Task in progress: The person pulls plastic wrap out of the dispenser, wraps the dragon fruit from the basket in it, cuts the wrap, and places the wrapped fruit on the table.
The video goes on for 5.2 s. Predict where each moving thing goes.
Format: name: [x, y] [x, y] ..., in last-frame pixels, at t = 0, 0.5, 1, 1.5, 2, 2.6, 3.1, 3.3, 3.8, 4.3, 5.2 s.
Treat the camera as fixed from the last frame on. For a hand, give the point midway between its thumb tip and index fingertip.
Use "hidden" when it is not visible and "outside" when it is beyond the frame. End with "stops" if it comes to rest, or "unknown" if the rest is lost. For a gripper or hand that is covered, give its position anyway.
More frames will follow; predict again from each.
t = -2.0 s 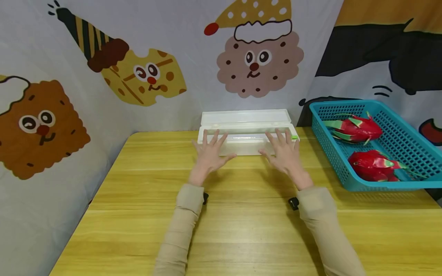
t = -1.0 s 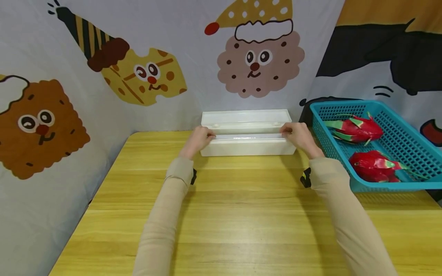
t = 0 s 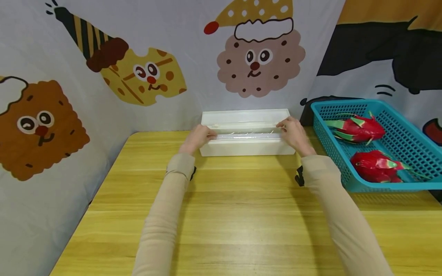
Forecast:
clear plastic wrap sheet: [247, 134] [248, 134] [248, 132] [248, 131] [249, 129] [249, 126] [250, 124] [251, 123] [250, 120] [251, 118] [252, 113]
left hand: [218, 137] [217, 135] [217, 129] [216, 124] [215, 120] [214, 114] [213, 109] [213, 108] [211, 103] [210, 99] [208, 91]
right hand: [283, 128] [284, 128] [284, 123] [287, 119] [289, 114] [292, 109] [295, 103] [296, 101] [297, 95] [300, 90] [305, 81]

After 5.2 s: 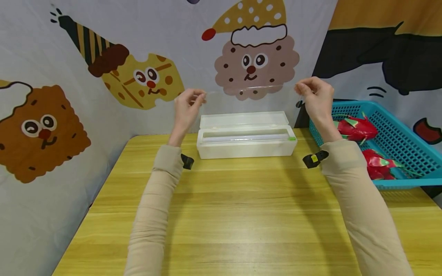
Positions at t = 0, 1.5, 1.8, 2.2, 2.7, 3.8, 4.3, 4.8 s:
clear plastic wrap sheet: [249, 114] [250, 108] [250, 107] [251, 105] [251, 102] [254, 114] [256, 136] [256, 165]
left hand: [206, 93] [202, 80] [201, 77] [200, 74] [197, 69] [192, 91] [192, 139] [197, 193]
right hand: [299, 83] [309, 64] [312, 60] [314, 57] [317, 50] [333, 72] [342, 125] [336, 184]

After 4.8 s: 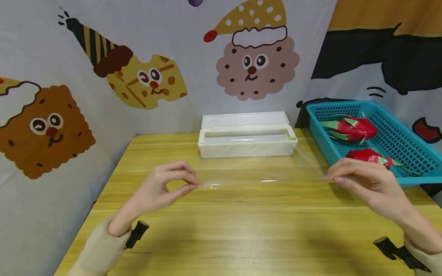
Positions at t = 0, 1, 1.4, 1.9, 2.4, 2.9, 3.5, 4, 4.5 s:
clear plastic wrap sheet: [256, 163] [253, 190] stops
left hand: [198, 189] [209, 236] [210, 240] [214, 238] [218, 234] [218, 228] stops
right hand: [333, 180] [313, 236] [306, 244] [301, 244] [303, 238] [313, 236] [335, 181] [371, 161] [362, 165]

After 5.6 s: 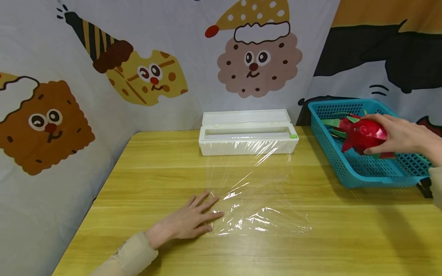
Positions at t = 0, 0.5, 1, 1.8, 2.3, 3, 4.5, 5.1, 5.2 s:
clear plastic wrap sheet: [253, 189] [253, 189] [253, 189] [253, 189] [253, 189] [253, 189] [251, 186] [250, 179] [250, 179]
red dragon fruit: [369, 137] [359, 125] [324, 133] [256, 177] [251, 189] [254, 188] stops
right hand: [368, 136] [355, 123] [321, 133] [251, 177] [244, 190] [247, 189] [299, 212] [291, 182] [291, 180]

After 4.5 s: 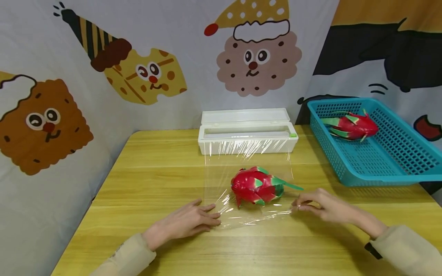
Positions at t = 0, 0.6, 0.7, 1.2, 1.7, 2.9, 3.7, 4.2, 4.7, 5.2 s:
clear plastic wrap sheet: [250, 185] [250, 178] [250, 178] [250, 176] [250, 174] [250, 163] [251, 156] stops
red dragon fruit: [256, 186] [256, 186] [256, 186] [256, 186] [256, 184] [252, 168] [253, 157] stops
left hand: [217, 229] [219, 209] [221, 204] [232, 189] [241, 182] [231, 157] [238, 146] [238, 145] [238, 145] [261, 129]
right hand: [299, 211] [290, 181] [291, 179] [284, 179] [281, 175] [269, 170] [268, 157] [269, 152] [288, 136] [293, 133]

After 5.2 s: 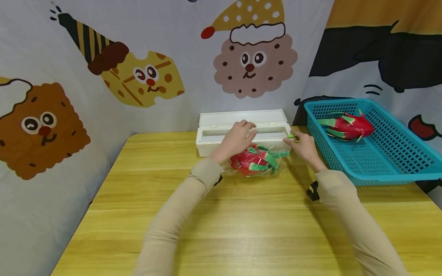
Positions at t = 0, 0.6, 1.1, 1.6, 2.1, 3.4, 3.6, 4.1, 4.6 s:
green cutter slider: [290, 136] [290, 136] [290, 137] [289, 137] [279, 137] [200, 139] stops
left hand: [259, 130] [287, 137] [291, 139] [292, 141] [279, 139] [209, 144] [213, 143] [216, 148] [227, 157]
right hand: [290, 134] [290, 135] [291, 136] [293, 135] [291, 135] [291, 134] [290, 135] [287, 143] [280, 153]

